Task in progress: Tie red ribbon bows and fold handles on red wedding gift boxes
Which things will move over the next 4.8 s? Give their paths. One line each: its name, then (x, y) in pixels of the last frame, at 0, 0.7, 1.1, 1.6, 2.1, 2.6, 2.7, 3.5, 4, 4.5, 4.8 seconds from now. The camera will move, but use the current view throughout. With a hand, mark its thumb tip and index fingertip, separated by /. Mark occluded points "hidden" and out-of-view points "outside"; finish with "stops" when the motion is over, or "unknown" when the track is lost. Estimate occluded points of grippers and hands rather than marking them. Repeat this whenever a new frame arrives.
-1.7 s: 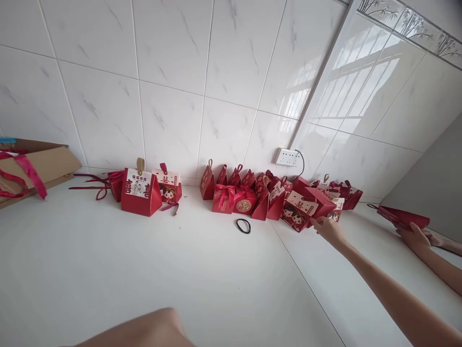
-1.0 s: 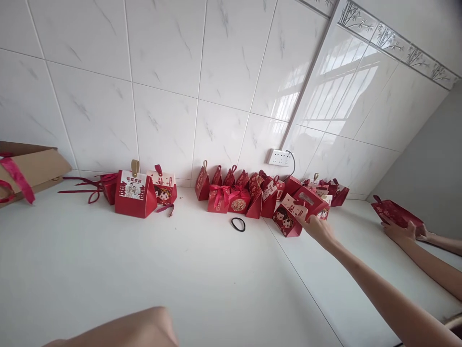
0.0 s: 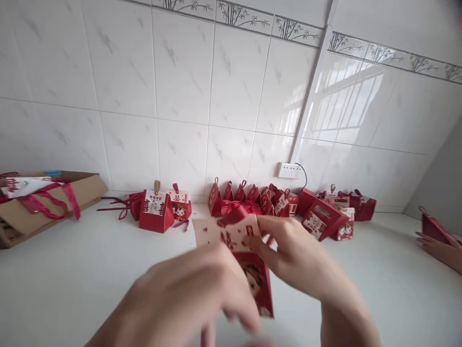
red gift box with cartoon bride and groom: (245, 265) (258, 330) (258, 330) (263, 301) (270, 290) (271, 290) (271, 288) (273, 291) (276, 291) (273, 290) (272, 292)
left hand: (230, 288)/(232, 270) (261, 225)/(254, 239) (262, 230)/(255, 245) (265, 253)/(256, 254) (255, 239)/(253, 240) (267, 241)/(274, 242) (269, 240)/(274, 245) (255, 222)/(253, 240) (257, 225)/(256, 244) stops
right hand: (254, 234)/(258, 248) (266, 228)/(265, 235) (257, 290)/(254, 270) (268, 238)/(263, 243) (266, 229)/(265, 224) (273, 226)/(273, 222) (274, 225)/(273, 219) (269, 241)/(265, 234) (272, 242)/(270, 238) (271, 240)/(272, 242) (272, 242)/(273, 243)

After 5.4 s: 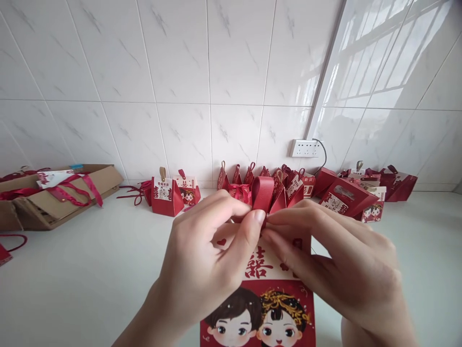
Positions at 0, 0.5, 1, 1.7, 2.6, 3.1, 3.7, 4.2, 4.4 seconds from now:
red gift box with cartoon bride and groom: (260, 297) (261, 296) (276, 301) (272, 299) (274, 300) stops
left hand: (254, 213)/(251, 237) (254, 218)/(256, 208) (256, 244)/(284, 214) (252, 236)/(280, 206) (251, 232)/(281, 205) (254, 233)/(283, 208) (253, 232)/(282, 208) (257, 236)/(290, 209) (258, 233)/(284, 206)
right hand: (274, 231)/(271, 234) (276, 231)/(278, 236) (287, 231)/(284, 236) (284, 231)/(281, 236) (285, 229)/(280, 236) (286, 234)/(283, 236) (282, 235)/(281, 235) (293, 244)/(286, 246) (289, 232)/(283, 242)

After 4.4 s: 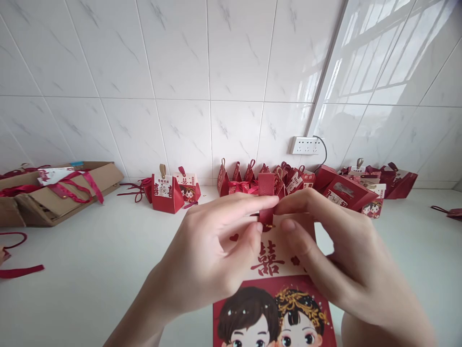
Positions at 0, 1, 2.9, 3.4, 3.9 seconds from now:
red gift box with cartoon bride and groom: (273, 291) (268, 285) (266, 218) (264, 199) (266, 198)
left hand: (256, 228)/(282, 202) (250, 221)/(272, 195) unknown
right hand: (286, 226)/(280, 236) (272, 216)/(271, 227) (395, 159)/(337, 156) (292, 157)/(275, 156) (287, 158)/(274, 164)

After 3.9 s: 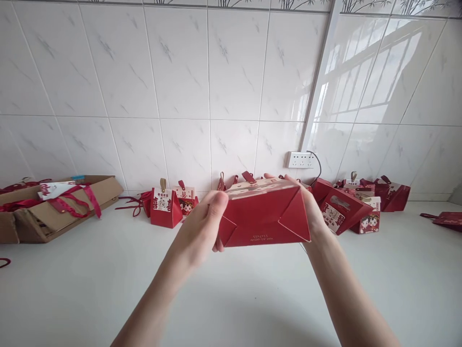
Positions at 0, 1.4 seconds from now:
red gift box with cartoon bride and groom: (263, 212) (275, 241)
left hand: (224, 189)/(233, 195) outside
right hand: (281, 174)/(269, 180) (298, 206)/(302, 192)

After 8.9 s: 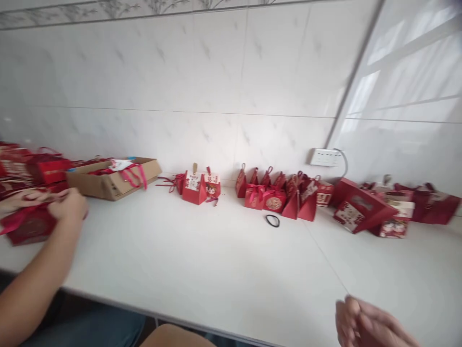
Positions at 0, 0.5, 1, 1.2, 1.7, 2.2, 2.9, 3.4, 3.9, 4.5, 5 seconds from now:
red gift box with window and white flap: (362, 211) (362, 211) (365, 210) (366, 209) (342, 187) (270, 224) (273, 237) (272, 237) (268, 240) (268, 242) (267, 244)

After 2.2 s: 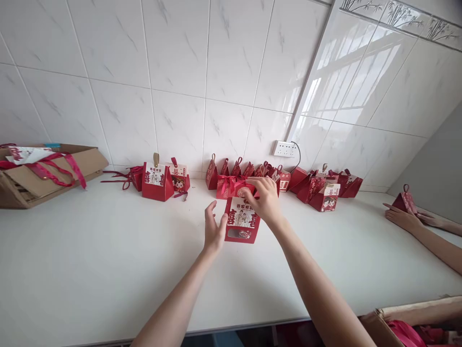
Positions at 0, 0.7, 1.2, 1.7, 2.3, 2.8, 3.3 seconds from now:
red gift box with window and white flap: (243, 216) (248, 229) (247, 229) (243, 233) (243, 235) stops
left hand: (224, 212)/(216, 202) (239, 218)/(246, 214) (244, 220)/(242, 218) (241, 212)/(241, 217) (239, 216)/(249, 211) (236, 216)/(250, 210) (237, 216)/(245, 211)
right hand: (244, 189)/(244, 183) (255, 210)/(256, 217) (257, 218)/(251, 216) (249, 219)/(246, 216) stops

